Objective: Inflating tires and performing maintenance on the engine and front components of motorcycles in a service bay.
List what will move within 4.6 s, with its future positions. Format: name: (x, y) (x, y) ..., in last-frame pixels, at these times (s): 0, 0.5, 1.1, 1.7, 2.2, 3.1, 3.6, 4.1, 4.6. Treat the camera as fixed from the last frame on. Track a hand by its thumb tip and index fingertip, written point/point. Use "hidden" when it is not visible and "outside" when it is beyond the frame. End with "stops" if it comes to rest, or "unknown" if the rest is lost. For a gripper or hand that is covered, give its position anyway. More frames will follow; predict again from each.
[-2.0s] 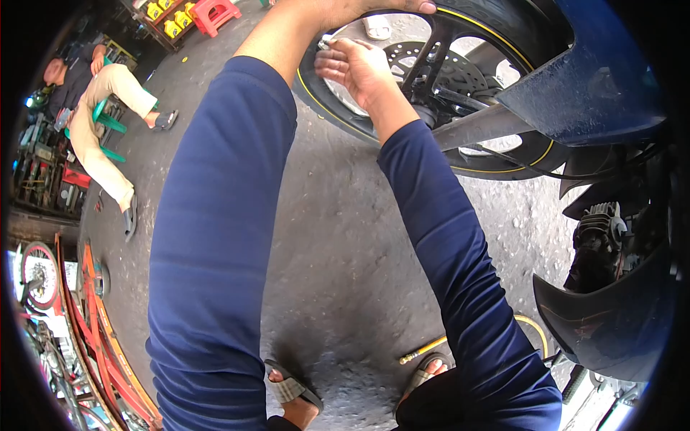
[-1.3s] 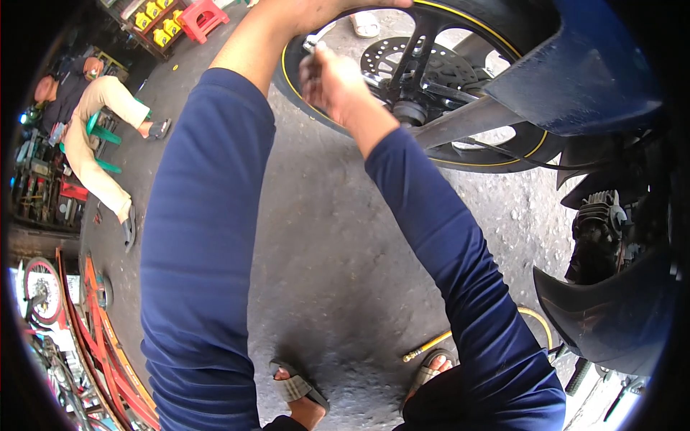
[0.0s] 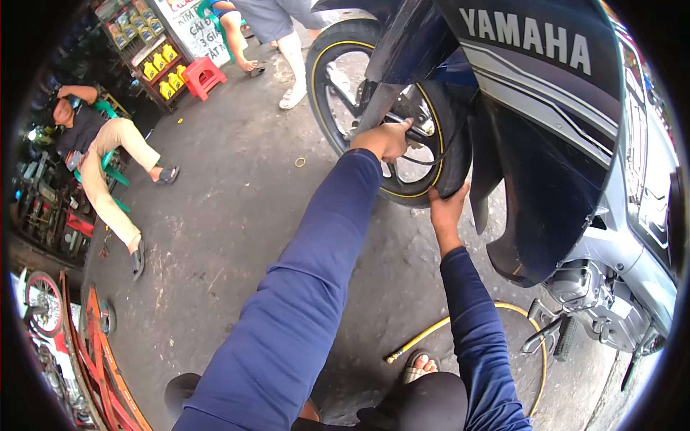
black motorcycle front wheel with yellow stripe: (388, 113) (389, 124) (387, 110) (398, 121) (366, 172) (366, 172) (368, 105) (356, 76) (342, 58)
left hand: (395, 147)/(412, 117) (377, 135)/(411, 119) (395, 132)/(402, 126) (371, 140)/(411, 124) (420, 365)/(409, 363) (357, 338)/(354, 330) (396, 101)/(389, 81) (403, 120)/(396, 109) (362, 54)/(361, 33)
right hand: (431, 185)/(463, 175) (394, 193)/(429, 192) (385, 212)/(420, 205) (381, 218)/(414, 205) (360, 292)/(366, 279) (416, 328)/(414, 319) (361, 294)/(361, 282) (401, 140)/(412, 130) (386, 122)/(392, 127)

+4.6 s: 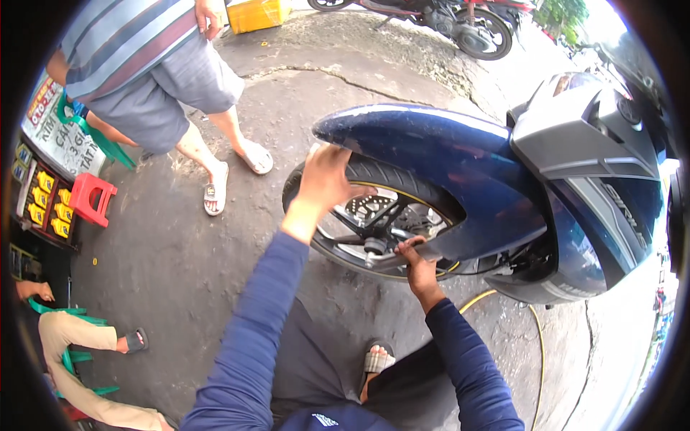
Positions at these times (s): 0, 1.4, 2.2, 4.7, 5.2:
black motorcycle front wheel with yellow stripe: (375, 221) (408, 220) (416, 218) (326, 267) (328, 263)
left hand: (365, 185)/(350, 151) (381, 231)/(385, 248) (388, 236)/(393, 249) (403, 273)/(399, 272) (425, 249)/(422, 250)
right hand: (400, 242)/(406, 243) (423, 220)/(427, 224) (435, 225)/(440, 226) unknown

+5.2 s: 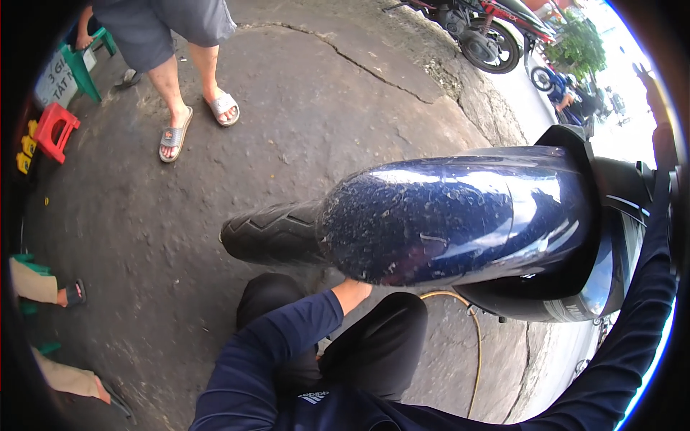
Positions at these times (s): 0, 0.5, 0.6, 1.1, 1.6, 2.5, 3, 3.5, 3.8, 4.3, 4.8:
black motorcycle front wheel with yellow stripe: (280, 234) (317, 218) (347, 211) (331, 208) (361, 186) (361, 190) (358, 190) (360, 187) stops
left hand: (387, 239)/(382, 239) (378, 239)/(374, 240) (381, 239)/(377, 241) (376, 235)/(370, 241) (373, 226)/(370, 233) (370, 228)/(367, 233) (376, 228)/(374, 235) (370, 226)/(367, 240) (367, 224)/(364, 239) (366, 224)/(361, 237) (364, 219)/(358, 236)

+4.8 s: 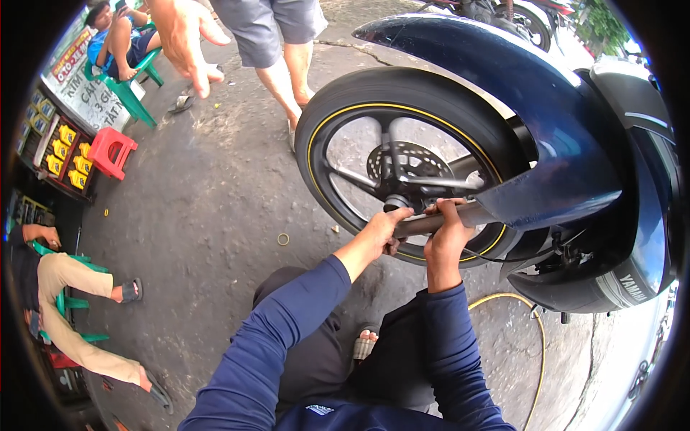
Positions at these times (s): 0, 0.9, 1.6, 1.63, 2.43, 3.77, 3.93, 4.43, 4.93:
black motorcycle front wheel with yellow stripe: (408, 172) (397, 184) (377, 203) (377, 204) (365, 212) (385, 172) (390, 171) (411, 172) (411, 172)
left hand: (412, 208)/(409, 227) (415, 222)/(413, 232) (405, 230)/(405, 237) (405, 230)/(405, 238) (401, 233)/(394, 249) (386, 216)/(412, 188) (393, 237)/(407, 226) (343, 292)/(340, 286) (396, 319)/(386, 311)
right hand: (443, 201)/(449, 204) (443, 221)/(449, 222) (427, 232)/(432, 231) (427, 232)/(432, 231) (428, 231)/(435, 232) (421, 185)/(423, 188) (414, 178)/(417, 180) (416, 186)/(421, 175) (463, 153)/(457, 145)

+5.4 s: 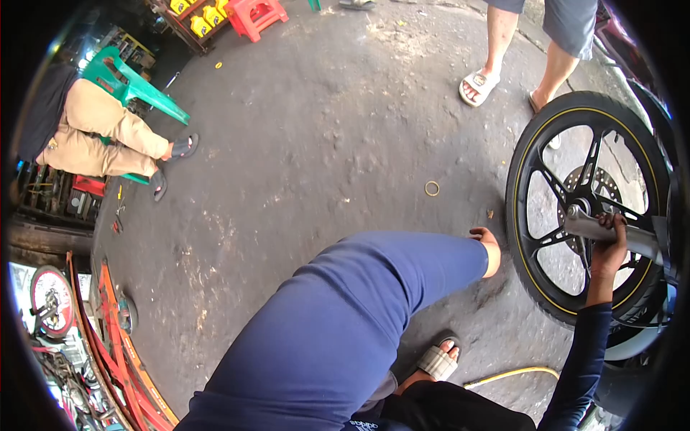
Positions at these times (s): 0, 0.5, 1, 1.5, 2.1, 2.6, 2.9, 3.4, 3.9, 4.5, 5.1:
left hand: (467, 270)/(469, 260) (470, 291)/(476, 288) (468, 285)/(475, 283) (463, 274)/(462, 271) (588, 258)/(605, 237) (594, 263)/(602, 233) (591, 264)/(601, 239) (590, 270)/(603, 241) (581, 268)/(599, 242) (580, 263)/(600, 242) (596, 257)/(605, 233)
right hand: (619, 215)/(617, 217) (617, 212)/(616, 215) (615, 219)/(616, 217) (512, 296)/(516, 292) (542, 305)/(555, 299) (543, 305)/(554, 302) (544, 306)/(554, 300) (543, 306)/(556, 302) stops

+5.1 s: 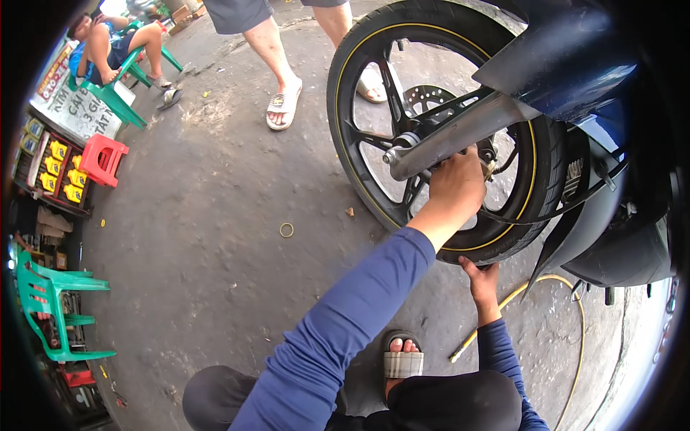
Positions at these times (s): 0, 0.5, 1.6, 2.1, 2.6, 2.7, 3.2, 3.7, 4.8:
left hand: (468, 175)/(464, 141) (471, 177)/(471, 153) (426, 91)/(424, 86) (456, 204)/(454, 159) (463, 196)/(467, 155) (463, 197)/(468, 156) (463, 194)/(466, 152) (464, 194)/(465, 153) (465, 186)/(469, 153)

